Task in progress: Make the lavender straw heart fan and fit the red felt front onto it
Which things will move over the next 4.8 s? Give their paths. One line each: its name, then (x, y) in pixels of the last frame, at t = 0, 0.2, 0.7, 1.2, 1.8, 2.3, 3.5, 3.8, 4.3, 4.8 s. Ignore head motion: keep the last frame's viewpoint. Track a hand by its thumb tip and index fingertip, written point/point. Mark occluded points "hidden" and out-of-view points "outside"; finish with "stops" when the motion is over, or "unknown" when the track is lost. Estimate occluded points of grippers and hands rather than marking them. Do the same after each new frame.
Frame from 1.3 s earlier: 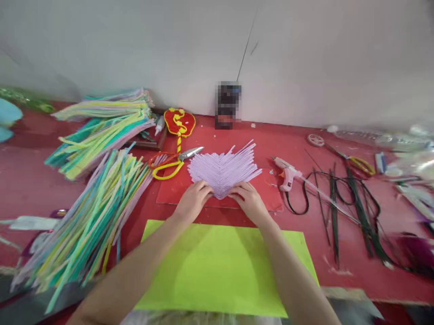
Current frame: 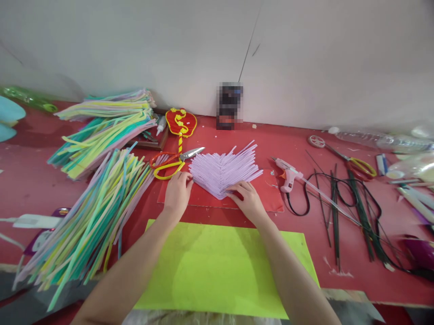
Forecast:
pink hot glue gun: (290, 173) (290, 173) (290, 173) (290, 173) (290, 173) (290, 173) (283, 177) (282, 177) (259, 191) (254, 191)
left hand: (190, 181)/(192, 179) (198, 183)/(201, 174) (217, 200)/(221, 184) (216, 198)/(221, 185) (216, 198)/(222, 185) (215, 198)/(221, 185) (216, 197)/(221, 185) (215, 196)/(221, 185) (217, 193)/(223, 192) (219, 197)/(222, 195)
right hand: (229, 193)/(226, 192) (228, 193)/(226, 192) (228, 194)/(226, 191) (227, 193)/(225, 191) (228, 192)/(226, 192) (238, 187)/(236, 185) unknown

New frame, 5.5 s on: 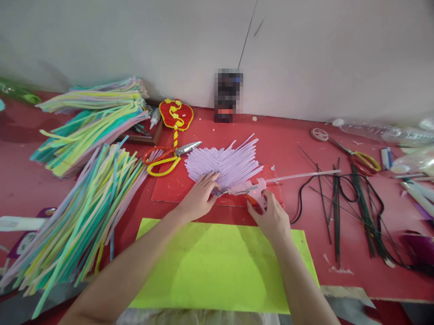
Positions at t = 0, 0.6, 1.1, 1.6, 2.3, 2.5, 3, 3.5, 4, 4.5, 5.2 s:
pink hot glue gun: (252, 189) (250, 189) (250, 189) (252, 189) (258, 189) (260, 188) (264, 187) (268, 187) (272, 187) (275, 187) (303, 179)
right hand: (249, 202)/(259, 194) (249, 203)/(258, 194) (250, 203)/(257, 194) (251, 203)/(259, 194) (256, 202)/(263, 194) (257, 202)/(265, 194) (261, 201)/(268, 194) (263, 201)/(272, 194) (267, 200)/(277, 194) (269, 199)/(279, 193) (288, 190)/(308, 188)

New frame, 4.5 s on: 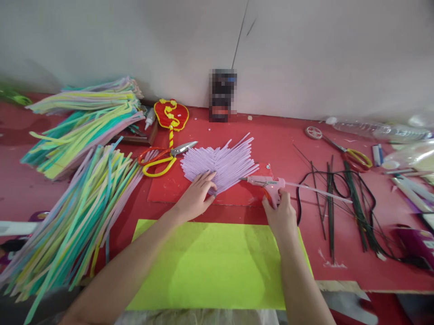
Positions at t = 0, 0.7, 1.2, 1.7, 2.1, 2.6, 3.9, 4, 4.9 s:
pink hot glue gun: (271, 185) (298, 177) (292, 172) stops
right hand: (265, 197)/(275, 191) (283, 188)/(303, 185) (282, 177)/(300, 178) (251, 178)/(246, 176) (247, 176)/(243, 178) (248, 176)/(244, 179) (246, 177)/(242, 177) stops

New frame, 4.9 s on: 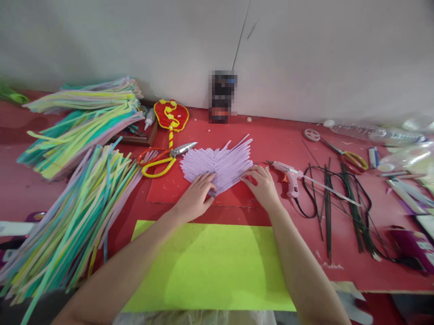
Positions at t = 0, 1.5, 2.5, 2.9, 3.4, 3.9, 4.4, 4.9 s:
right hand: (242, 178)/(243, 178) (234, 186)/(227, 179) (246, 181)/(241, 177) (247, 177)/(243, 177) (247, 177)/(243, 177) (244, 179)/(240, 179) (248, 177)/(246, 176) (250, 176)/(247, 175)

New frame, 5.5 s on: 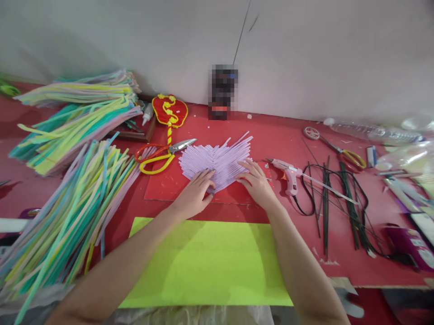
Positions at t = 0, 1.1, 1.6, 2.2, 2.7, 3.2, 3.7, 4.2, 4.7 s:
left hand: (211, 194)/(213, 192) (211, 193)/(214, 192) (211, 194)/(214, 191) (211, 193)/(214, 192) (211, 195)/(214, 191) (208, 194)/(215, 191) (207, 194)/(215, 190) (208, 195)/(215, 190) (194, 176)/(200, 171)
right hand: (239, 178)/(236, 180) (232, 182)/(230, 182) (231, 183)/(228, 183) (229, 185)/(227, 185) (227, 186)/(224, 185) (222, 191)/(219, 190) (218, 193)/(216, 194) (217, 191)/(216, 192) (290, 171)/(294, 174)

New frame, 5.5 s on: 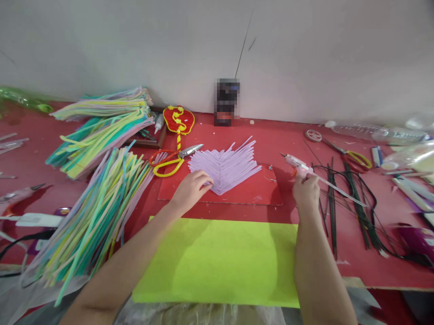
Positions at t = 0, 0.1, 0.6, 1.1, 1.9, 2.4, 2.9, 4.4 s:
pink hot glue gun: (302, 168) (303, 165) (291, 173) stops
left hand: (212, 184)/(213, 185) (217, 191)/(217, 192) (221, 196)/(219, 195) (219, 194)/(219, 195) (218, 194)/(218, 195) (218, 191)/(219, 194) (211, 189)/(213, 187) (215, 193)/(215, 194)
right hand: (299, 173)/(304, 175) (301, 172)/(307, 172) (292, 174)/(295, 175) (227, 193)/(222, 194) (228, 192)/(220, 190) (228, 191)/(221, 190) (277, 173)/(275, 173) (223, 195)/(219, 198)

